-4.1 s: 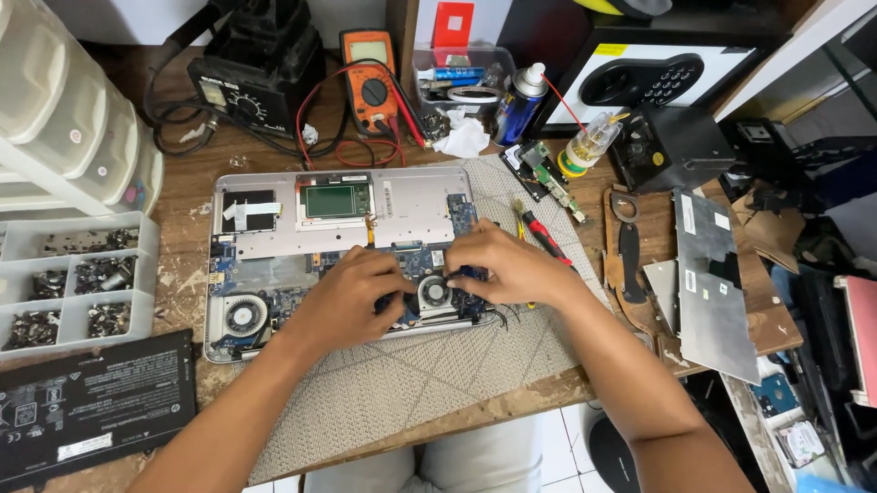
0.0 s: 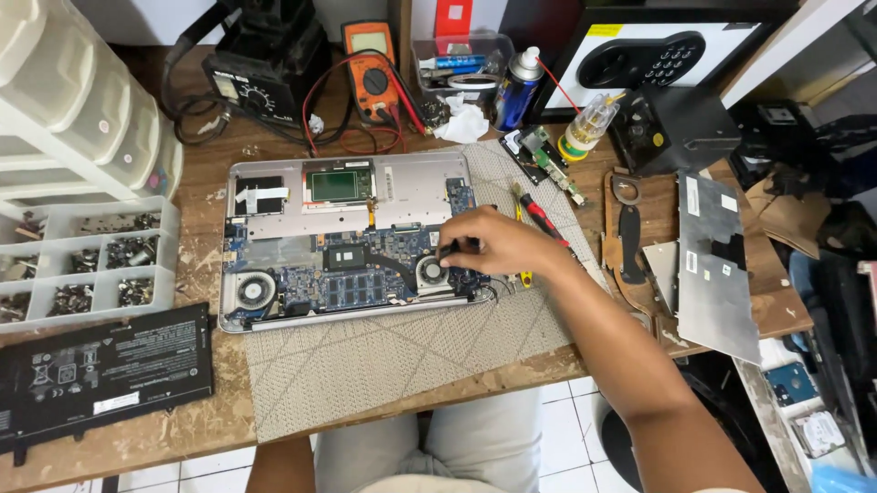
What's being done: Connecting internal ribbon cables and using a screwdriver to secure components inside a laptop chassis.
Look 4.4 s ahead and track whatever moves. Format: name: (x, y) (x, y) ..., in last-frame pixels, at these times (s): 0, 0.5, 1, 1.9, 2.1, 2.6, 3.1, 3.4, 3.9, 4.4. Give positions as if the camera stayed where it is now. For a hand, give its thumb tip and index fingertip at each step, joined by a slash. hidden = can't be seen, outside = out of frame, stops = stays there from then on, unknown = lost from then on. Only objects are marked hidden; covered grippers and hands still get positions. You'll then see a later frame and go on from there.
small dark cloth with loose black strands: (466, 249) (459, 257) (439, 257) (449, 242) (447, 253) (452, 245) (446, 255) (448, 250) (442, 248) (437, 257)
right hand: (445, 260)/(438, 259) (444, 273)/(436, 269) (422, 266)/(414, 266) (433, 251)/(423, 235) (435, 260)/(420, 248) (430, 251)/(426, 251) (427, 259)/(420, 259) (431, 258)/(423, 259) (427, 256)/(420, 255) (420, 264)/(417, 263)

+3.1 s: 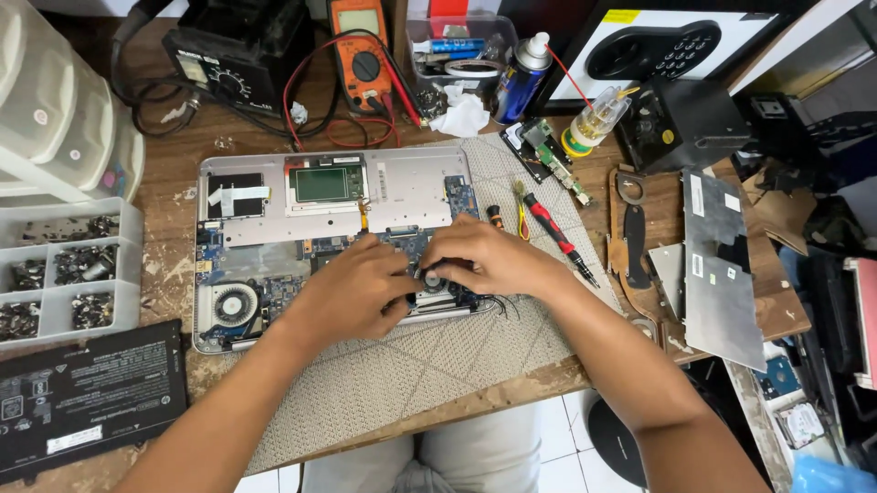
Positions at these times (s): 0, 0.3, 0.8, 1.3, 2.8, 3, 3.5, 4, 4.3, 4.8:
left hand: (405, 295)/(412, 292) (404, 295)/(410, 292) (398, 289)/(404, 289) (389, 272)/(394, 278) (388, 272)/(395, 275) (389, 273)/(397, 276) (392, 274)/(396, 278) (391, 273)/(395, 279) (390, 274)/(398, 275) (391, 272)/(392, 282)
right hand: (431, 271)/(423, 273) (435, 271)/(427, 272) (431, 268)/(423, 267) (423, 276)/(420, 276) (448, 275)/(433, 276) (448, 286)/(435, 286) (447, 273)/(433, 273) (447, 278)/(437, 278) (435, 295)/(424, 297) (437, 295)/(422, 293)

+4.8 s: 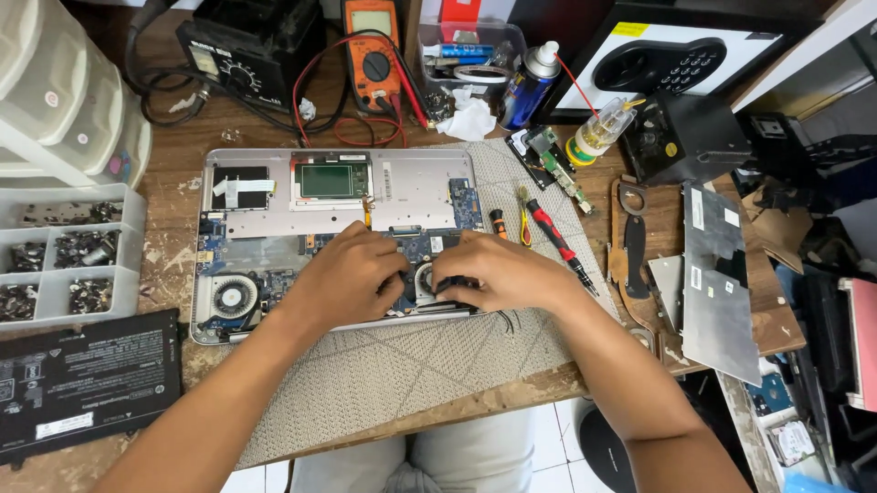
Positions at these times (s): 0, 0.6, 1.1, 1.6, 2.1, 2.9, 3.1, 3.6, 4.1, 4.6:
small dark cloth with loose black strands: (456, 283) (445, 289) (449, 291) (450, 287) (443, 291) (460, 264) (461, 278) (451, 283) stops
right hand: (439, 295)/(424, 294) (431, 298)/(421, 301) (435, 302)/(426, 302) (430, 300)/(424, 301) (428, 298)/(420, 301) (439, 276)/(434, 273) (439, 293)/(434, 290) (435, 292)/(423, 290) stops

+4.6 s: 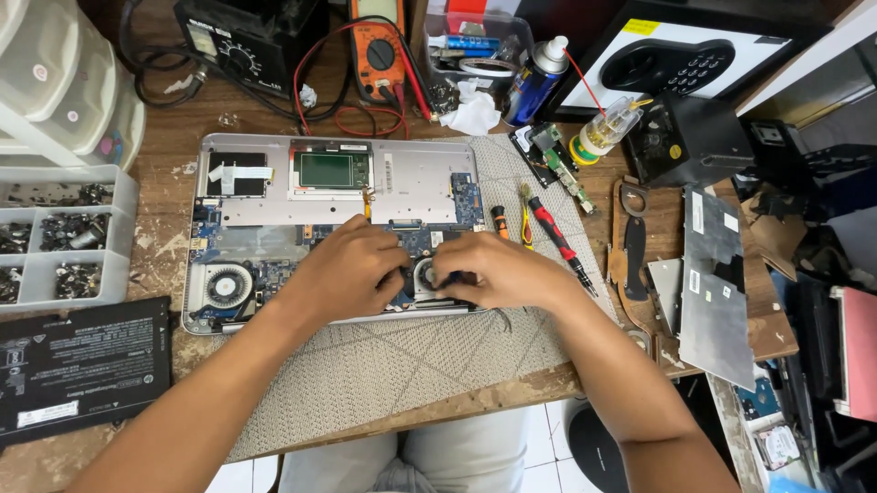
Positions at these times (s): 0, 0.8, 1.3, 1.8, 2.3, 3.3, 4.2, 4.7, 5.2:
small dark cloth with loose black strands: (458, 279) (449, 267) (466, 273) (465, 273) (459, 261) (440, 263) (451, 262) (446, 269) (456, 259)
right hand: (441, 288)/(424, 287) (438, 269)/(426, 270) (453, 280)/(438, 286) (447, 283)/(432, 285) (450, 265)/(432, 264) (422, 263)/(416, 264) (446, 262)/(431, 262) (443, 265)/(428, 269) (445, 260)/(435, 262)

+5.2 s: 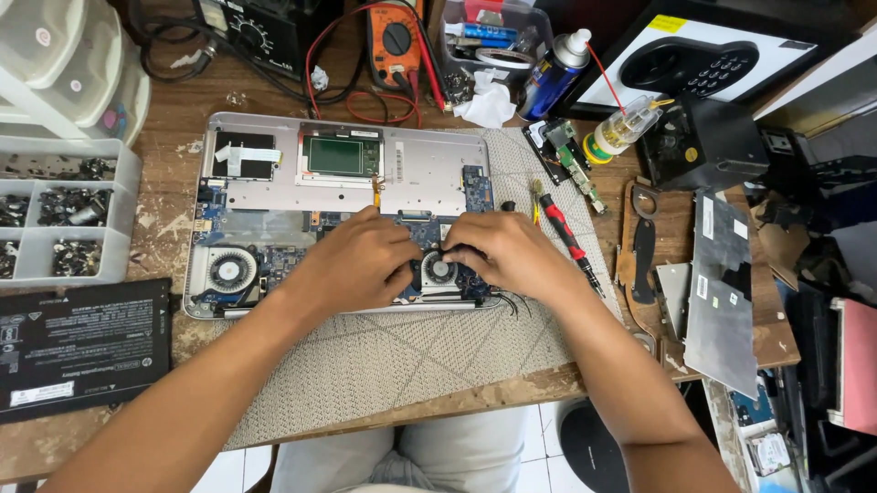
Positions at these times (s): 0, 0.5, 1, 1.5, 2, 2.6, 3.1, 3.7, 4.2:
small dark cloth with loose black strands: (466, 253) (476, 264) (467, 285) (444, 269) (469, 257) (472, 272) (446, 260) (451, 280) (453, 288)
right hand: (454, 254)/(445, 256) (467, 269)/(451, 264) (452, 292)/(437, 291) (435, 266)/(424, 267) (457, 256)/(446, 254) (462, 271)/(450, 269) (436, 259)/(430, 259) (433, 286)/(425, 289) (439, 289)/(432, 296)

